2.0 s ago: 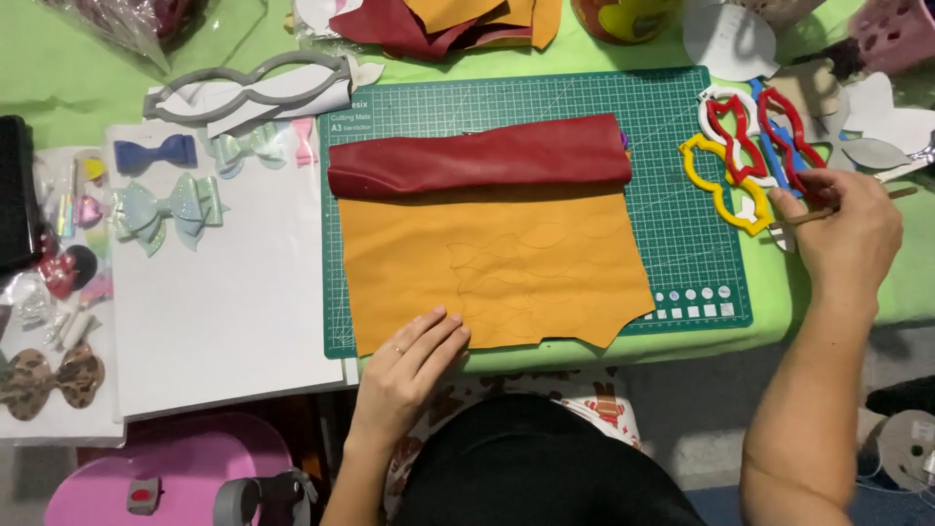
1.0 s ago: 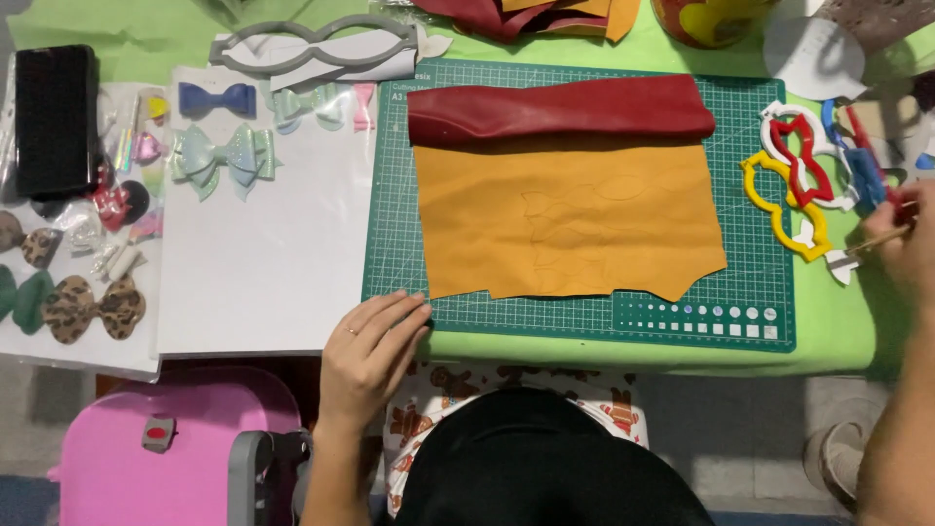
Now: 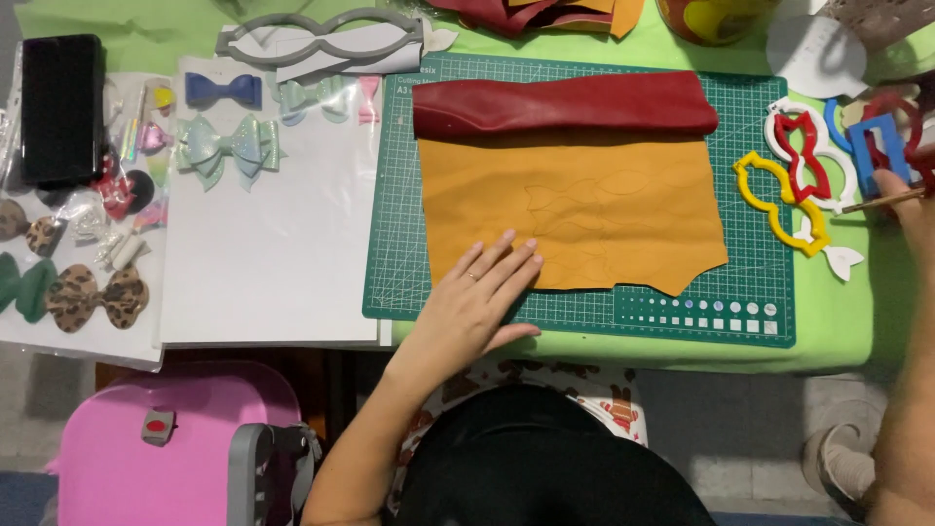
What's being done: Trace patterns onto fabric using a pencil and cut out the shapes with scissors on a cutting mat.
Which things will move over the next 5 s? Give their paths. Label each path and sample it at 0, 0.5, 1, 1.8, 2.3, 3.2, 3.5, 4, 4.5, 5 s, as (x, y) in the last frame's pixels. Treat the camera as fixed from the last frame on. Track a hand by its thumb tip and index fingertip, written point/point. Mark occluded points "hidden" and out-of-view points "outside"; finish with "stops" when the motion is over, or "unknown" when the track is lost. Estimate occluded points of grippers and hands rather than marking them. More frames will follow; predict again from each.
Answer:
pencil: (884, 202) (880, 214) (873, 233) (601, 256) (587, 262) (593, 261) stops
blue rectangular template: (881, 156) (869, 155) (849, 153) (518, 253) stops
large red bow template: (894, 123) (861, 118) (861, 118) (861, 118) (861, 118) hidden hidden hidden hidden hidden
left hand: (541, 333)/(541, 256) (547, 347)/(540, 258) (479, 296)/(467, 245) (503, 286)/(491, 243) (516, 290)/(502, 238) (509, 276)/(501, 242) stops

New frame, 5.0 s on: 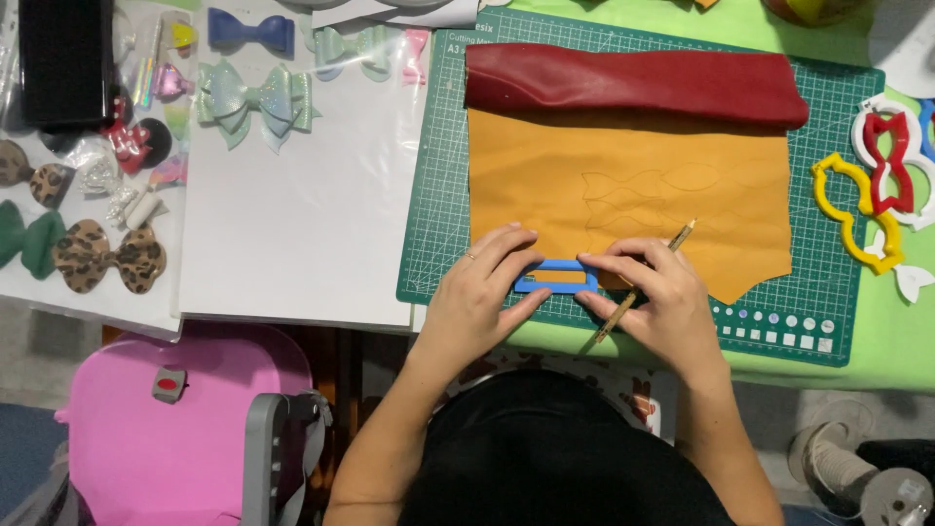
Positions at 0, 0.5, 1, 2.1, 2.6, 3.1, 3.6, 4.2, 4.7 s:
pencil: (641, 283) (642, 283) (639, 282) (640, 283) (640, 281) (685, 296) (623, 285) (617, 290) (653, 286)
right hand: (582, 293)/(587, 261) (581, 293)/(585, 261) (580, 294)/(584, 261) (580, 295)/(583, 261) (579, 292)/(583, 258) (682, 303)/(631, 258) (556, 274)/(583, 274) (545, 278)/(569, 281) (597, 266)/(617, 278)

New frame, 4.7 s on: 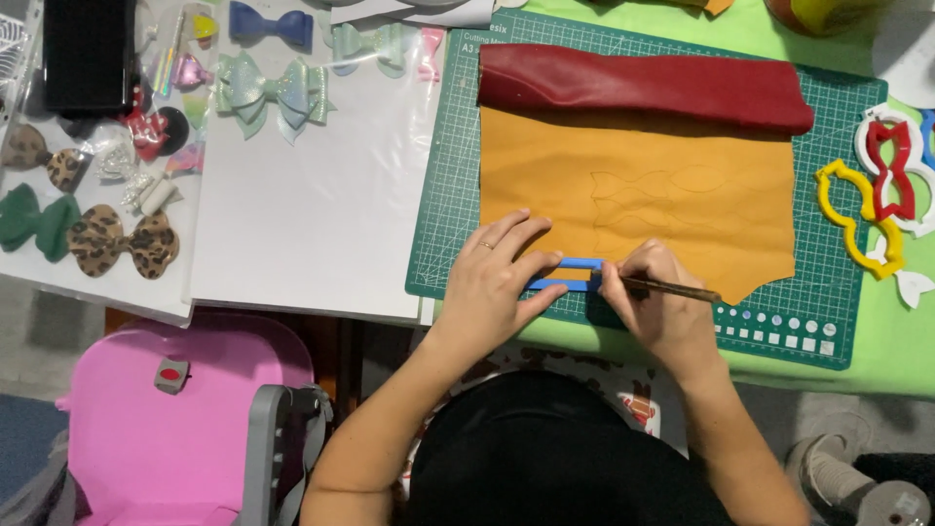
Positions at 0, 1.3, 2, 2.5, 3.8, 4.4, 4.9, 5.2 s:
pencil: (662, 285) (672, 267) (625, 280) (626, 273) (659, 271) (653, 263) stops
blue rectangular template: (564, 275) (566, 274) (547, 279) (548, 276) (561, 260) stops
left hand: (567, 287)/(557, 258) (564, 285)/(557, 257) (557, 286)/(555, 261) (556, 287)/(553, 260) (561, 271)/(551, 242) (560, 277)/(558, 239) stops
right hand: (606, 265)/(627, 277) (603, 268)/(627, 272) (562, 266)/(582, 274) (558, 271)/(578, 274) (592, 274)/(600, 233) (590, 272)/(597, 242) stops

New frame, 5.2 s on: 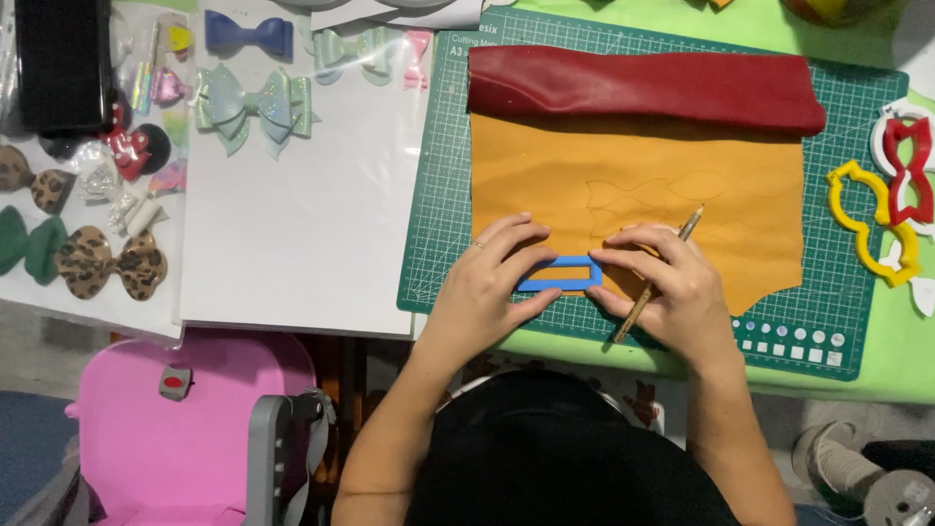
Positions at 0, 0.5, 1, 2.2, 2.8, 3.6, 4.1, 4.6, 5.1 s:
pencil: (657, 275) (661, 275) (659, 274) (624, 280) (651, 285) (609, 293) (646, 288) (619, 297) (669, 282)
blue rectangular template: (561, 273) (562, 276) (562, 272) (537, 281) (561, 274) (543, 274) (561, 275) (553, 275) (558, 281)
right hand: (590, 287)/(597, 259) (589, 291)/(599, 262) (591, 286)/(598, 258) (554, 274)/(583, 271) (605, 267)/(622, 276) (546, 281)/(565, 286) (602, 266)/(615, 278) (565, 281)/(579, 287) (608, 294)/(620, 251)

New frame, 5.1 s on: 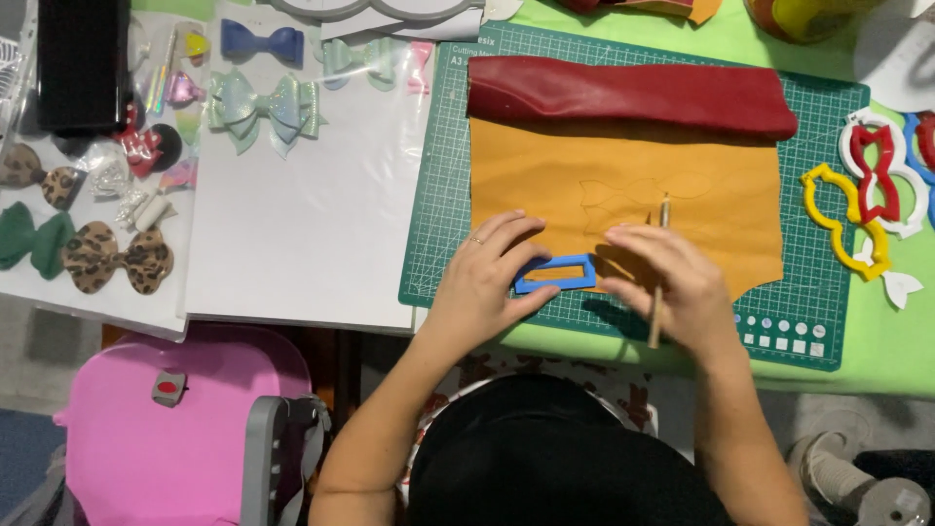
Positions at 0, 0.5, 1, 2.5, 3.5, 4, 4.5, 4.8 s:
pencil: (660, 272) (663, 263) (637, 256) (644, 253) (642, 251) (698, 252) (668, 267) (612, 266)
blue rectangular template: (555, 273) (577, 264) (555, 261) (560, 254) (558, 254) (560, 255) (562, 255) (541, 261)
left hand: (556, 290)/(549, 255) (566, 320)/(540, 220) (551, 280)/(546, 242) (552, 267)/(548, 236) (555, 267)/(549, 233) (559, 267)/(551, 240) (560, 267)/(551, 240) (550, 269)/(551, 242)
right hand: (603, 285)/(613, 242) (608, 282)/(614, 252) (578, 279)/(584, 244) (589, 269)/(592, 240) (587, 270)/(591, 239) (634, 241)/(648, 230) (604, 249)/(629, 256) (552, 259)/(573, 260)

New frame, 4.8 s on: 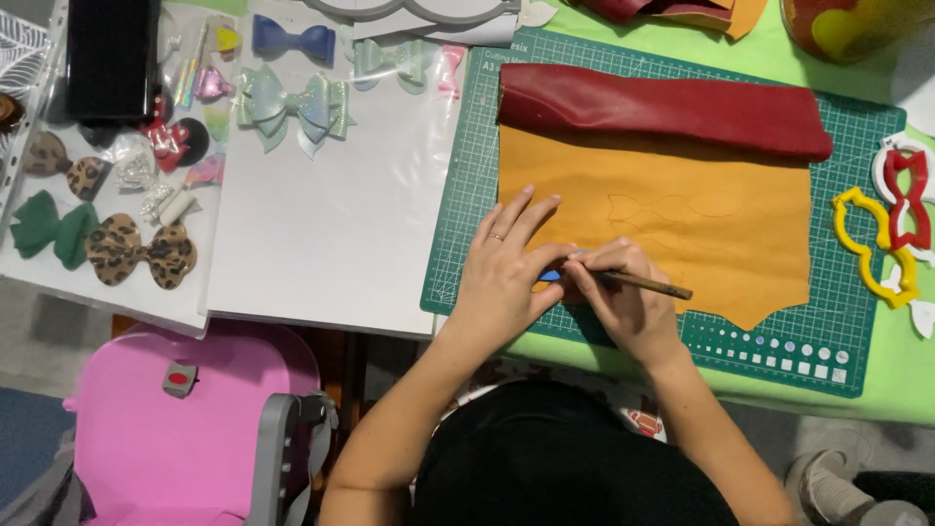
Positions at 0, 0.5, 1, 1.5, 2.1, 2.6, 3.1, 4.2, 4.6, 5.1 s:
pencil: (631, 278) (657, 268) (661, 280) (625, 273) (661, 275) (652, 268) (657, 265) (658, 262) (738, 241) (689, 264)
blue rectangular template: (558, 269) (575, 265) (578, 265) (561, 265) (577, 266) (576, 254) stops
left hand: (567, 277)/(569, 250) (572, 278)/(571, 251) (576, 279)/(570, 250) (563, 277)/(569, 250) (577, 283)/(569, 250) (580, 289)/(563, 225) (568, 274)/(565, 232) stops
right hand: (570, 267)/(591, 270) (597, 266)/(616, 269) (621, 262)/(634, 270) (566, 268)/(583, 270) (609, 272)/(609, 239) (601, 269)/(606, 242) (605, 267)/(612, 236) (606, 265)/(612, 232) (662, 231)/(680, 224) (616, 248)/(644, 252)

